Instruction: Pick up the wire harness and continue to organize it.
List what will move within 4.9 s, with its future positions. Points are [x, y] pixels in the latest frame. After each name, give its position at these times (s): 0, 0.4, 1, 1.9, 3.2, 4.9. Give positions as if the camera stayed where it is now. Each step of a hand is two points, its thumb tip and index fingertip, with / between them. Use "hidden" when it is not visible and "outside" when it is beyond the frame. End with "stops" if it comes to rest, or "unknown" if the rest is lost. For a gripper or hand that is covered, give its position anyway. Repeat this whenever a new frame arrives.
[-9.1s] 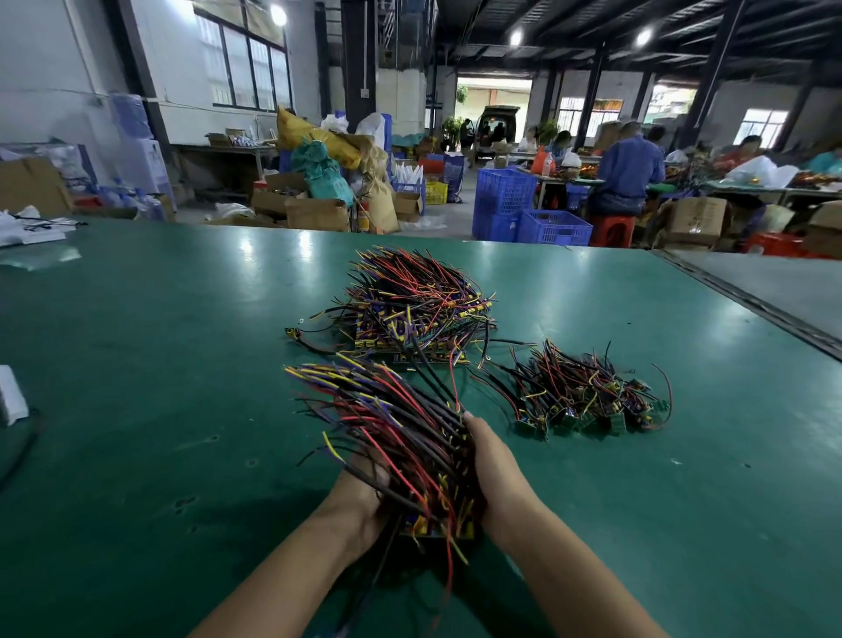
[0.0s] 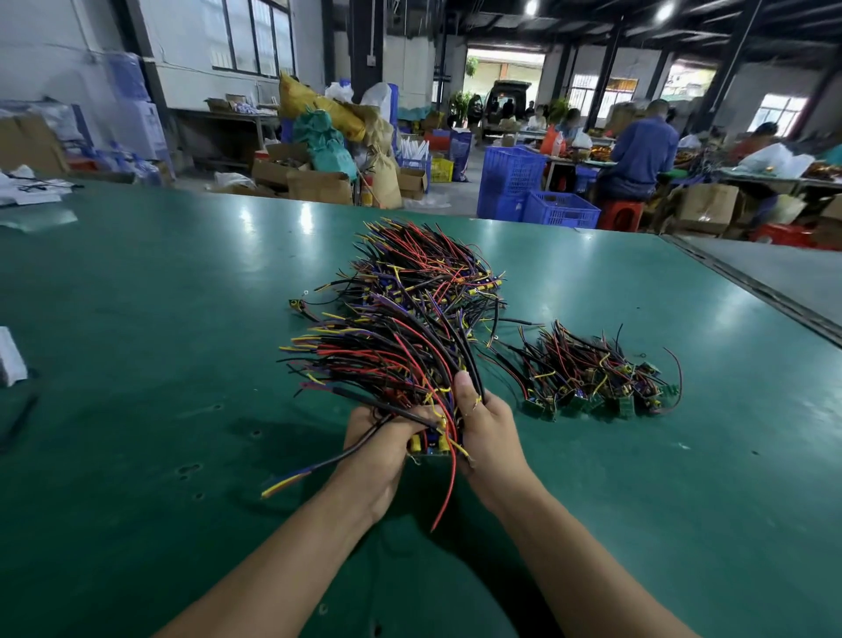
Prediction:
bundle of wired circuit boards: [388, 368] [380, 367] [390, 368] [331, 379] [270, 394] [270, 394]
green circuit board strip with wires: hidden hidden hidden [486, 371] [503, 371] [383, 407]
left hand: [433, 435]/[433, 435] [428, 432]/[432, 423] [450, 416]/[451, 412] [388, 388]/[378, 389] [505, 510]/[477, 494] unknown
right hand: [456, 368]/[433, 393] [458, 373]/[429, 399] [467, 362]/[452, 400] [509, 362]/[491, 402] [530, 355]/[492, 407] [482, 363]/[475, 439]

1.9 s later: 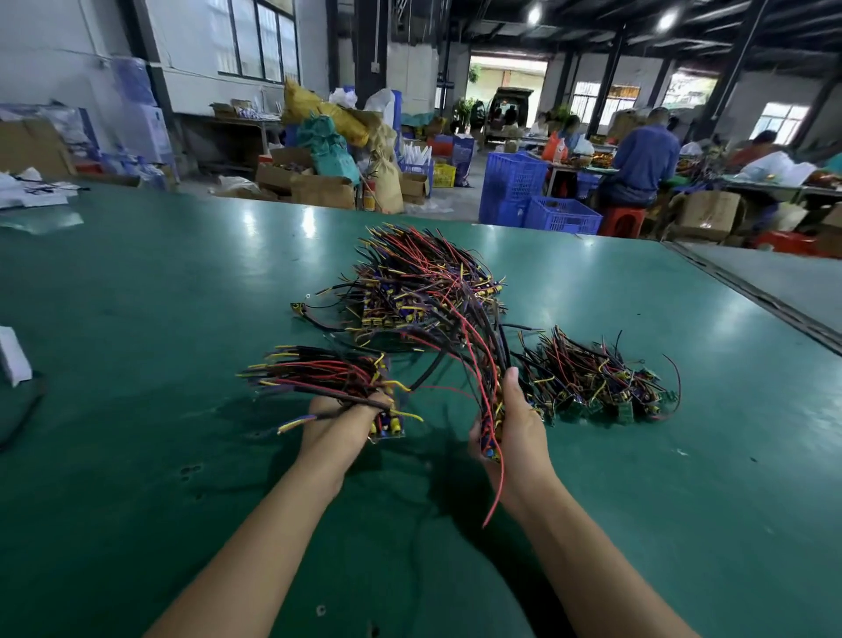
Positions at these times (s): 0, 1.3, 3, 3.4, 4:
bundle of wired circuit boards: [331, 381] [272, 396] stops
green circuit board strip with wires: [484, 375] [503, 374] [383, 409] [400, 416] [397, 410]
left hand: [387, 391]/[378, 392] [502, 513]/[475, 497] unknown
right hand: [507, 367]/[490, 406] [529, 360]/[490, 411] [480, 367]/[473, 443] [477, 374]/[450, 404] [484, 375]/[464, 363]

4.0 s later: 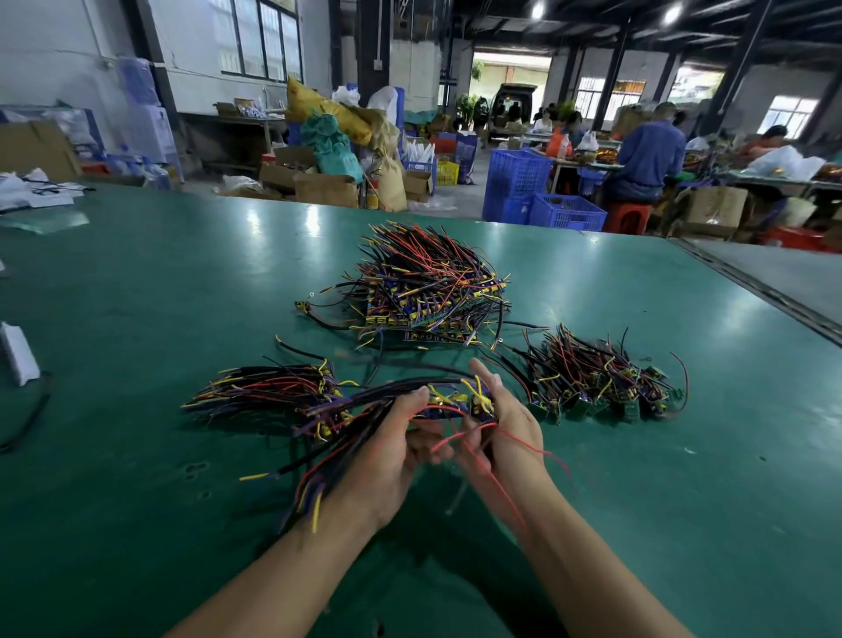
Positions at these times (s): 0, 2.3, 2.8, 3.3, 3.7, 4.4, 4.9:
green circuit board strip with wires: [401, 408] [363, 397] stops
small wire harness with circuit board: hidden hidden hidden [397, 406] [421, 418] [372, 381] [374, 371]
small wire harness with circuit board: hidden [456, 436] [462, 430] [486, 392] [479, 384] [507, 380] [451, 423]
right hand: [488, 373]/[468, 361] [446, 394]/[468, 462] [459, 391]/[475, 471] [495, 366]/[466, 413] [497, 367]/[460, 413] [515, 375]/[500, 384] [442, 441]/[426, 415]

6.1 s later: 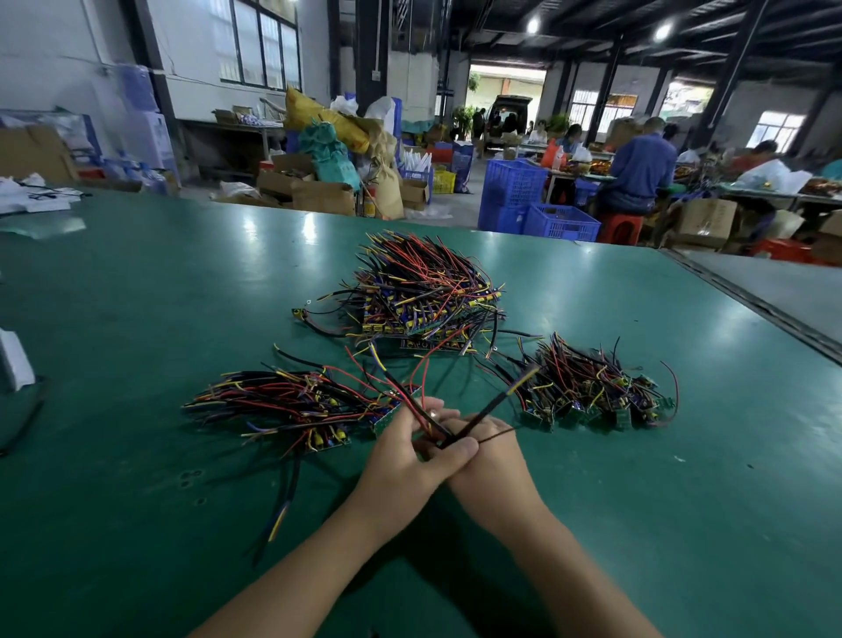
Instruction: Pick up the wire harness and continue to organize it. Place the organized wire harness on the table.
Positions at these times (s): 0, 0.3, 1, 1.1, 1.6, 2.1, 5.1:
green circuit board strip with wires: [366, 406] [366, 406] [366, 406] [366, 406] [376, 403] [406, 406] [424, 457]
small wire harness with circuit board: [467, 425] [461, 415] [501, 349] [540, 333] hidden hidden hidden
small wire harness with circuit board: [428, 421] [429, 424] [505, 368] [542, 350] hidden hidden hidden
left hand: [473, 447]/[450, 410] [477, 459]/[445, 406] [408, 394]/[398, 388] [413, 420]/[398, 393] [395, 419]/[376, 393] [423, 433]/[412, 403] [444, 405]/[443, 406]
right hand: [428, 447]/[410, 433] [443, 454]/[413, 431] [492, 369]/[492, 386] [533, 346]/[534, 361] [508, 382]/[531, 394] [457, 384]/[439, 407] [499, 390]/[479, 394]

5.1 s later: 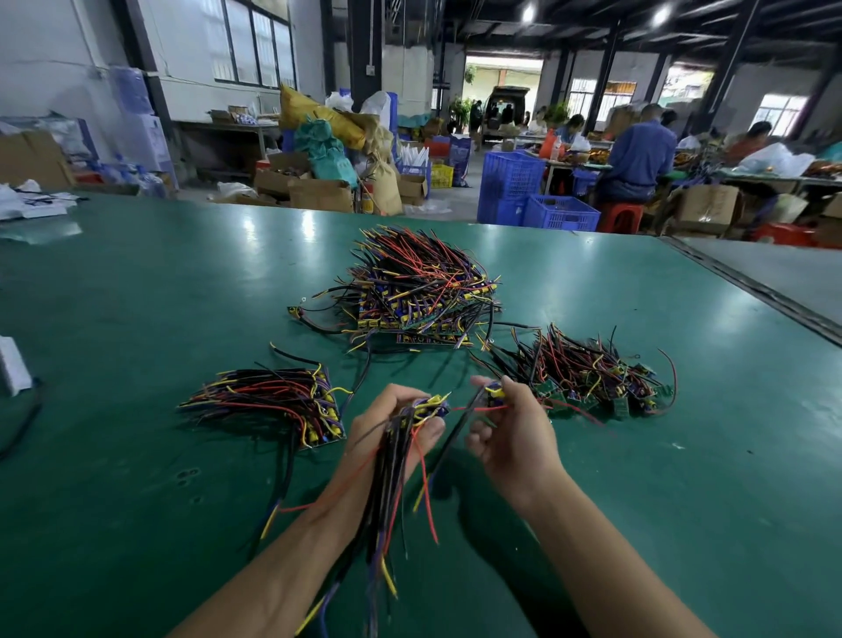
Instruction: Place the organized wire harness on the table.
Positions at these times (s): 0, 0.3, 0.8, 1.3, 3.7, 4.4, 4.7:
green circuit board strip with wires: [399, 447] [358, 425] [333, 416] [367, 427] [352, 434] [347, 402] [347, 401]
small wire harness with circuit board: [484, 399] [481, 403] [470, 435] [461, 504] stops
small wire harness with circuit board: hidden hidden hidden hidden [487, 384] [495, 391] [457, 420]
left hand: [437, 397]/[437, 399] [406, 386]/[398, 396] [369, 365]/[366, 388] [421, 394]/[397, 391] [375, 371]/[371, 378] [377, 366]/[431, 381] [373, 364]/[403, 374]
right hand: [494, 381]/[473, 386] [495, 403]/[488, 368] [482, 434]/[483, 418] [511, 383]/[503, 378] [510, 353]/[471, 361] [472, 411]/[468, 379] [433, 442]/[446, 451]

